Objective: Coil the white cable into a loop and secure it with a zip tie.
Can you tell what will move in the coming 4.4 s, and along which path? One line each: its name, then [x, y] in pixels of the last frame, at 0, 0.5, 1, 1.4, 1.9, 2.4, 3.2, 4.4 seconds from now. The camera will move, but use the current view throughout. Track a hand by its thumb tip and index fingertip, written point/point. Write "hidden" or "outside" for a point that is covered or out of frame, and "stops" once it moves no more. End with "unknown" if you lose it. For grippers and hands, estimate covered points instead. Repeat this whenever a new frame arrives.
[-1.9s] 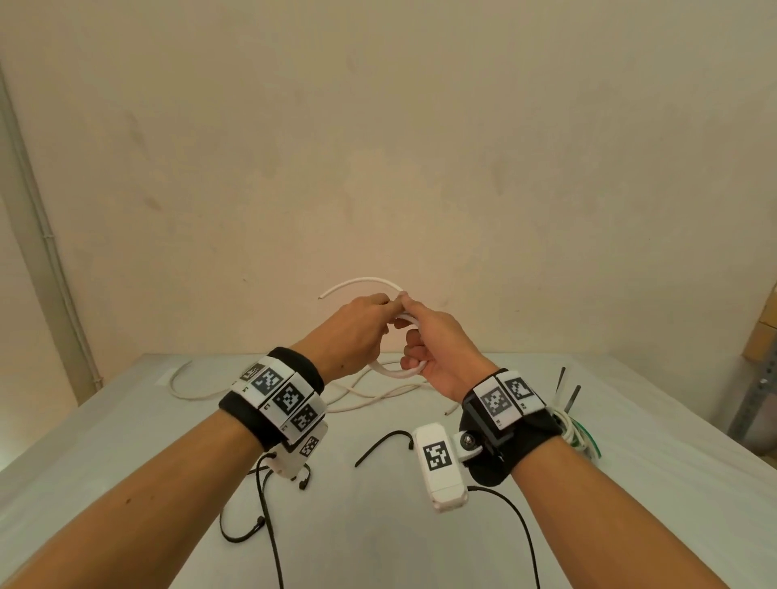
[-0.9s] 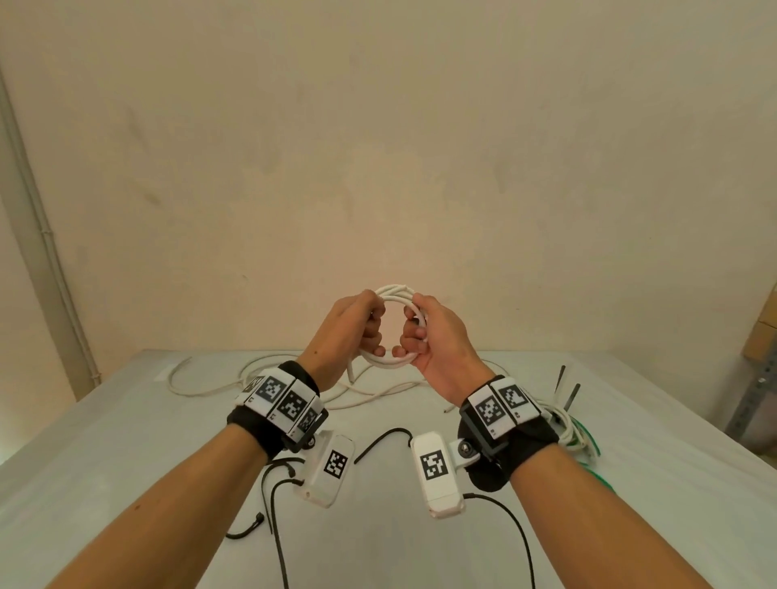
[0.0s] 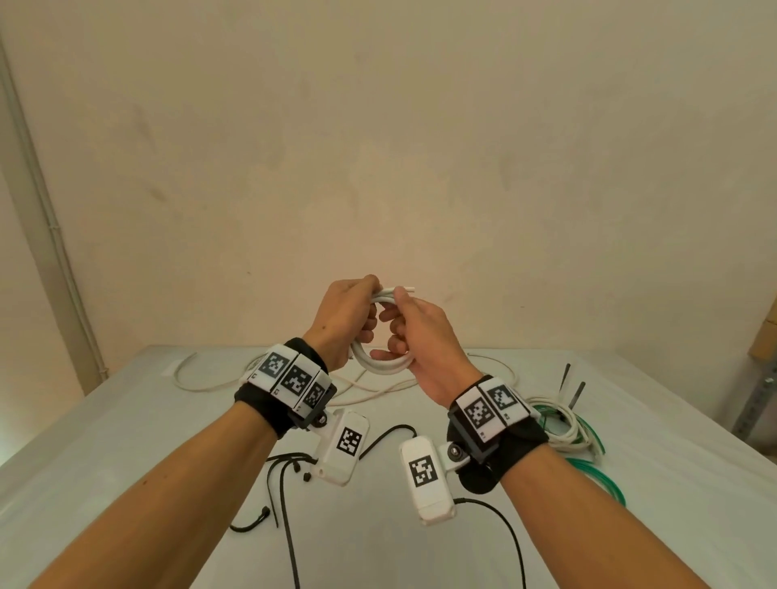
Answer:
white cable: [382, 332] [388, 337] [386, 346] [383, 335] [390, 330] [385, 334] [435, 367] [416, 400]
black zip tie: [388, 432] [388, 432] [388, 432] [388, 432] [388, 432] [388, 432] [392, 425] [393, 364]
left hand: [376, 290]/[380, 304] [379, 298]/[395, 318] [380, 289]/[390, 324] [370, 279]/[380, 316] [366, 289]/[358, 314] [367, 284]/[362, 314] [361, 436]/[355, 434] [378, 331]/[378, 340]
right hand: [399, 284]/[380, 313] [416, 286]/[416, 307] [402, 300]/[399, 315] [400, 288]/[389, 315] [407, 294]/[392, 323] [407, 290]/[409, 320] [438, 321]/[440, 352] [395, 349]/[417, 370]

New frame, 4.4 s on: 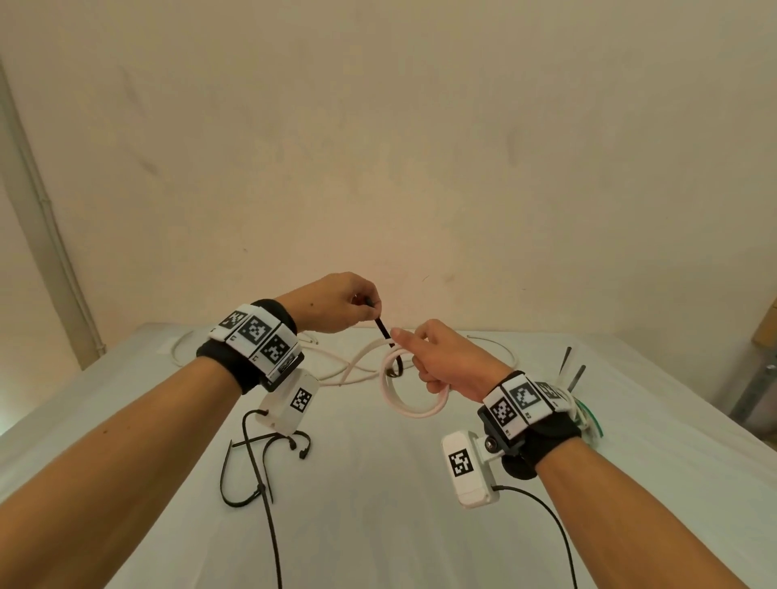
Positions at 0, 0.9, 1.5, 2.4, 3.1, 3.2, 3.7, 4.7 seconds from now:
white cable: [413, 380] [395, 350] [396, 359] [404, 362] [411, 367] [412, 367] [412, 355] [414, 356]
black zip tie: [390, 344] [409, 294] [399, 307] [387, 316] [383, 326] stops
left hand: [376, 310]/[375, 319] [400, 307]/[391, 309] [388, 302]/[386, 305] [376, 299]/[379, 292] [377, 307]/[382, 300] [377, 305]/[381, 300] [381, 295]/[389, 298] [381, 305]/[383, 300]
right hand: [393, 329]/[415, 350] [409, 303]/[395, 312] [409, 308]/[389, 313] [403, 310]/[394, 333] [400, 321]/[395, 341] [399, 321]/[394, 341] [400, 303]/[386, 314] [397, 310]/[391, 327]

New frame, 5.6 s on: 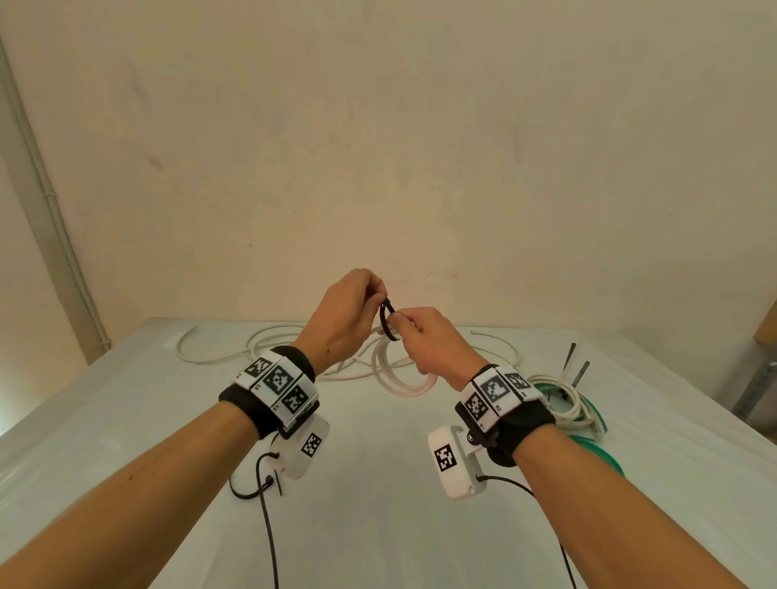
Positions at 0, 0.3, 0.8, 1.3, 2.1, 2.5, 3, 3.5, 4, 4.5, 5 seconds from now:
white cable: [402, 364] [404, 358] [403, 363] [401, 367] [396, 348] [389, 355] [401, 346] [399, 337] [393, 354] [399, 368] [405, 370]
black zip tie: [387, 319] [387, 309] [379, 322] [381, 313] [406, 279] [402, 289] [409, 272] [401, 268] [381, 286] [393, 300] [404, 306]
left hand: [377, 294]/[381, 297] [372, 282]/[378, 285] [367, 293]/[368, 298] [370, 273]/[373, 277] [401, 291]/[409, 304] [393, 305]/[398, 319] [406, 290]/[414, 309] [398, 283]/[406, 289] [387, 298]/[397, 305] [390, 304]/[397, 315] [398, 309]/[407, 307]
right hand: [397, 312]/[393, 338] [393, 304]/[384, 317] [393, 302]/[373, 306] [387, 316]/[375, 328] [404, 292]/[389, 297] [401, 296]/[400, 294] [407, 263]/[408, 270] [402, 260]/[400, 263] [396, 303]/[390, 325] [398, 317]/[392, 339] [406, 321]/[399, 343]

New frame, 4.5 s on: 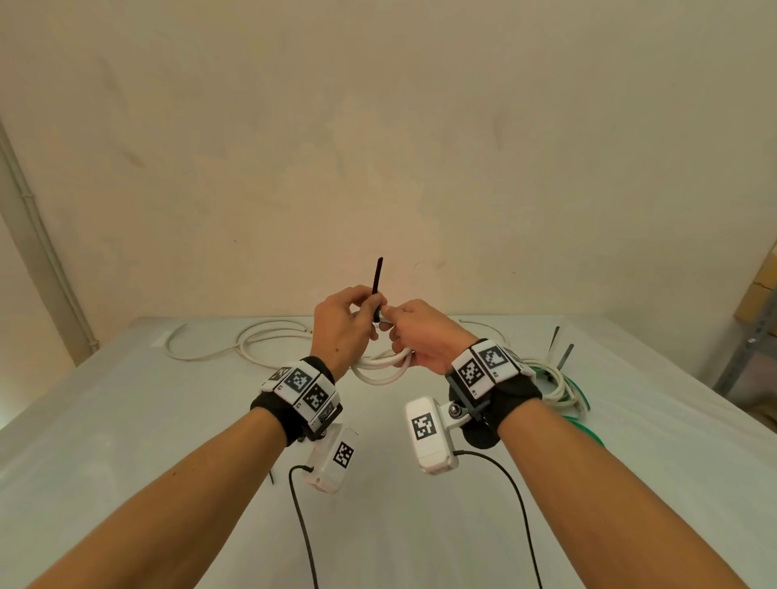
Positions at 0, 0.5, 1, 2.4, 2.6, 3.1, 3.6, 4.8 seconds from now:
white cable: [382, 355] [389, 356] [415, 342] [567, 418] stops
black zip tie: [376, 289] [387, 295] [409, 288] hidden [566, 382] stops
white cable: [357, 361] [357, 361] [357, 361] [357, 361] [357, 361] [405, 332] [386, 278] [369, 337]
left hand: [373, 293]/[382, 304] [382, 298]/[391, 296] [405, 315]/[403, 299] [428, 353]/[439, 362] [402, 347]/[413, 355] [369, 332]/[378, 340] [374, 306]/[373, 318] [355, 299]/[343, 285]
right hand: [382, 306]/[377, 328] [390, 310]/[384, 331] [416, 312]/[411, 315] [564, 347]/[579, 328] [488, 335]/[488, 333] [420, 353]/[419, 349] [405, 284]/[405, 285] [382, 308]/[375, 336]

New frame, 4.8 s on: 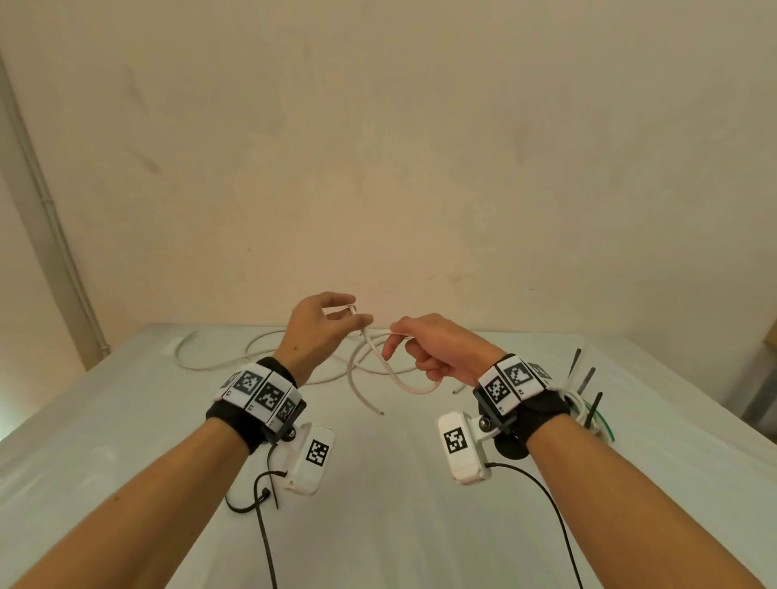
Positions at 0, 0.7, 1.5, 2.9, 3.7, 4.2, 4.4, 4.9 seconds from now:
white cable: [388, 368] [378, 337] [367, 343] [366, 321] [367, 327] [371, 307] [368, 295] [363, 299]
left hand: [369, 316]/[357, 300] [351, 303]/[374, 291] [363, 311]/[377, 315] [350, 291]/[367, 308] [366, 265]/[361, 299] [369, 246]/[352, 276] [356, 240]/[342, 267] [349, 260]/[336, 279]
right hand: [398, 326]/[389, 356] [403, 300]/[393, 314] [412, 285]/[411, 290] [400, 280]/[410, 294] [379, 283]/[377, 299] [382, 261]/[385, 290] [386, 282]/[372, 304] [372, 287]/[368, 318]

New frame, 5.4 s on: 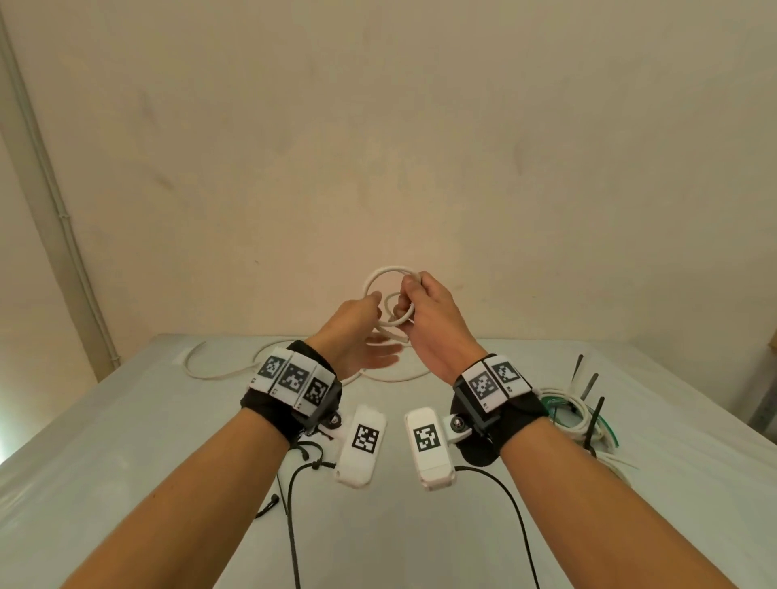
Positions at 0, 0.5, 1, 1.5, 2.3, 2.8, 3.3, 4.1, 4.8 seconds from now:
white cable: [391, 300] [377, 298] [388, 319] [384, 332] [379, 332] [394, 319] [411, 294] [400, 336] [380, 347]
left hand: [379, 296]/[389, 316] [365, 278]/[374, 282] [377, 298]/[383, 312] [378, 298]/[383, 317] [398, 274]/[364, 314] [381, 303]/[381, 306] [400, 311]/[408, 396] [389, 295]/[402, 319] [392, 290]/[381, 325]
right hand: [408, 282]/[402, 295] [394, 304]/[388, 314] [404, 320]/[392, 309] [402, 317]/[390, 317] [385, 321]/[401, 332] [398, 289]/[394, 298] [435, 264]/[429, 285] [395, 297]/[409, 323] [388, 324]/[393, 318]

